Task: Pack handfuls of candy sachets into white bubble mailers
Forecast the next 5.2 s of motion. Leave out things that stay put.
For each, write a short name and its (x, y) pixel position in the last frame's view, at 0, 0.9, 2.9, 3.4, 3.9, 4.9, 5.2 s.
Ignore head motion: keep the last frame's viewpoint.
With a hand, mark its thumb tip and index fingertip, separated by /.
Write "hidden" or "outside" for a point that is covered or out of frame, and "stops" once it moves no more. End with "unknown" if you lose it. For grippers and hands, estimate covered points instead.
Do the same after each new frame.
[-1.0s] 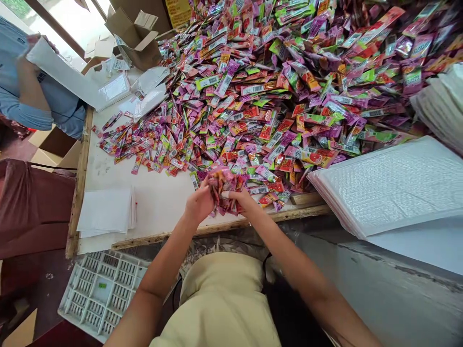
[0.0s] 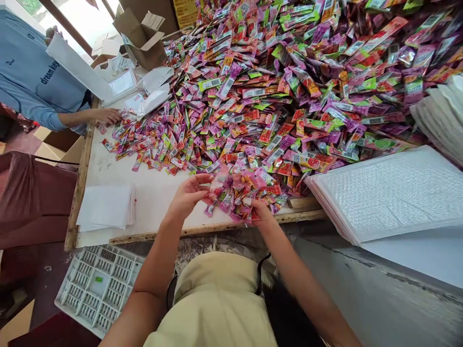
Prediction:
bunch of candy sachets: (239, 194) (241, 198) hidden (255, 201) (239, 199) (212, 197) (207, 204)
white bubble mailer: (391, 193) (391, 193) (409, 203) (258, 198) (172, 196) (165, 205) (161, 204)
left hand: (209, 192)/(207, 178) (222, 195)/(219, 196) (363, 200)/(352, 204) unknown

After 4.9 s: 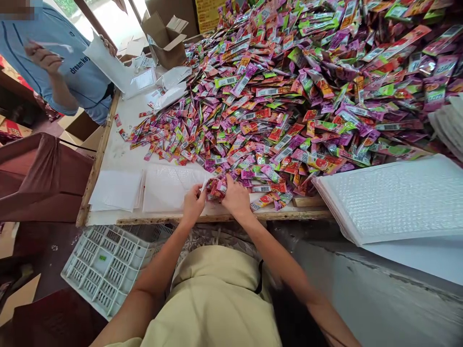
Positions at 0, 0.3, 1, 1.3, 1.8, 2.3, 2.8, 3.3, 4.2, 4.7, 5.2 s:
bunch of candy sachets: (218, 188) (212, 194) (207, 187) hidden hidden hidden (214, 202) (214, 205) stops
white bubble mailer: (174, 188) (170, 187) (171, 178) (172, 171) (175, 168) (198, 149) (190, 155) (191, 166) (192, 182) stops
left hand: (206, 189)/(207, 187) (203, 187)/(205, 186) (199, 187)/(202, 184) (203, 186)/(208, 182) (200, 196)/(202, 181) (191, 195)/(195, 188) (209, 206)/(208, 192) (212, 197)/(210, 193) (212, 206)/(213, 204) (199, 209)/(199, 209) unknown
right hand: (227, 195)/(227, 178) (222, 195)/(220, 186) (211, 193)/(214, 187) (210, 192)/(209, 189) (210, 194)/(214, 189) unknown

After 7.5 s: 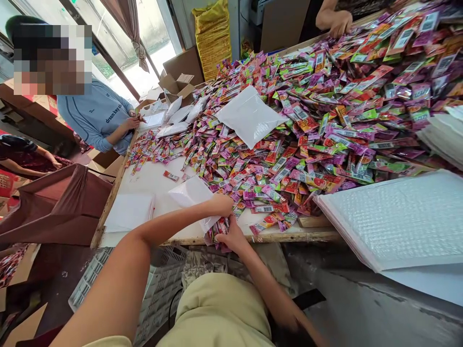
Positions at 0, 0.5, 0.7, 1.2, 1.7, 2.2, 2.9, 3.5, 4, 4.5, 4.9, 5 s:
bunch of candy sachets: (218, 231) (217, 234) (217, 236) (215, 239) (217, 231) (239, 250) (244, 257) (241, 257) (245, 252) (249, 250) (245, 247) (244, 247)
white bubble mailer: (195, 199) (196, 199) (196, 200) (204, 197) (204, 198) (227, 195) (236, 208) (234, 211) (235, 212) (231, 210) stops
right hand: (219, 236)/(224, 216) (218, 236)/(222, 222) (218, 237)/(221, 224) (217, 238)/(221, 237) (216, 234)/(220, 220) (231, 248)/(238, 226) (239, 262)/(240, 241) (230, 253)/(240, 238) (229, 267)/(247, 230) (244, 260)/(245, 238) (232, 256)/(244, 231) (233, 254)/(244, 232)

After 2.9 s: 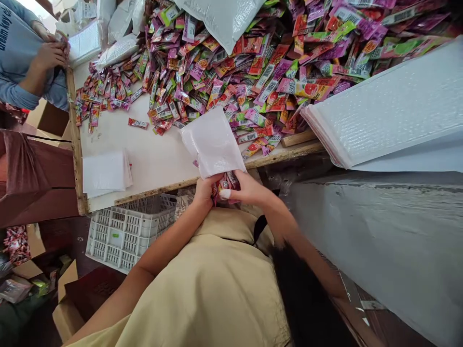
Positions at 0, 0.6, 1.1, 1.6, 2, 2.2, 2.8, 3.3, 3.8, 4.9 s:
bunch of candy sachets: (226, 188) (223, 189) (226, 184) (229, 181) (226, 180) (225, 180) (227, 177) (226, 179) (225, 177) (219, 175)
white bubble mailer: (213, 144) (212, 147) (213, 148) (208, 147) (208, 146) (207, 145) (207, 147) (204, 148) (203, 149) (201, 151)
left hand: (225, 175)/(221, 170) (229, 177)/(224, 169) (224, 168)/(223, 166) (212, 175)/(219, 171) (217, 173)/(221, 170) (215, 173)/(220, 173) (217, 175)/(221, 173) (216, 183)/(213, 175) (220, 186)/(221, 182) (212, 193)/(209, 184)
right hand: (221, 193)/(220, 176) (212, 189)/(221, 173) (212, 200)/(226, 164) (225, 190)/(225, 171) (214, 190)/(225, 166) (215, 188)/(225, 167) (219, 182)/(225, 171) (219, 183)/(224, 170) (219, 185)/(223, 168) (214, 182)/(217, 165)

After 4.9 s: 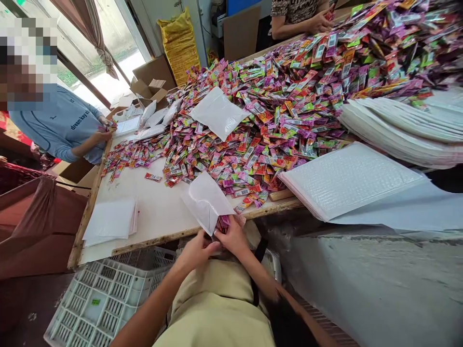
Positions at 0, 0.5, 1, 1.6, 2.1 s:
white bubble mailer: (208, 200) (209, 195) (208, 193) (207, 194) (212, 188)
left hand: (217, 241)/(213, 232) (214, 215)/(216, 208) (212, 214)/(217, 208) (215, 215)/(220, 208) (228, 221)/(236, 218)

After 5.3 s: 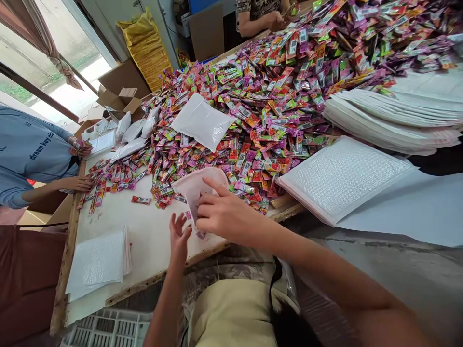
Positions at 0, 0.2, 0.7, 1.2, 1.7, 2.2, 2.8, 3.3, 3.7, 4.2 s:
white bubble mailer: (200, 193) (204, 205) (214, 207) (226, 236) (229, 230) (224, 225) (231, 230) (236, 239) (236, 239) (235, 249)
clear adhesive backing strip: hidden hidden hidden hidden hidden (345, 168) (290, 273) hidden hidden hidden
left hand: (192, 227)/(181, 211) (196, 234)/(180, 200) (200, 212)/(194, 207) (209, 226)/(208, 224) (207, 216)/(205, 208) (204, 214)/(199, 208) (211, 217)/(212, 216) (219, 222)/(218, 220) (219, 224)/(215, 230) (216, 232)/(212, 221)
right hand: (203, 225)/(208, 231) (205, 236)/(209, 241) (236, 211)/(233, 206) (246, 214)/(246, 208) (218, 206)/(207, 200) (318, 171)/(313, 171) (279, 238)/(287, 246) (248, 220)/(245, 220) (264, 213)/(243, 213) (235, 256)/(221, 238)

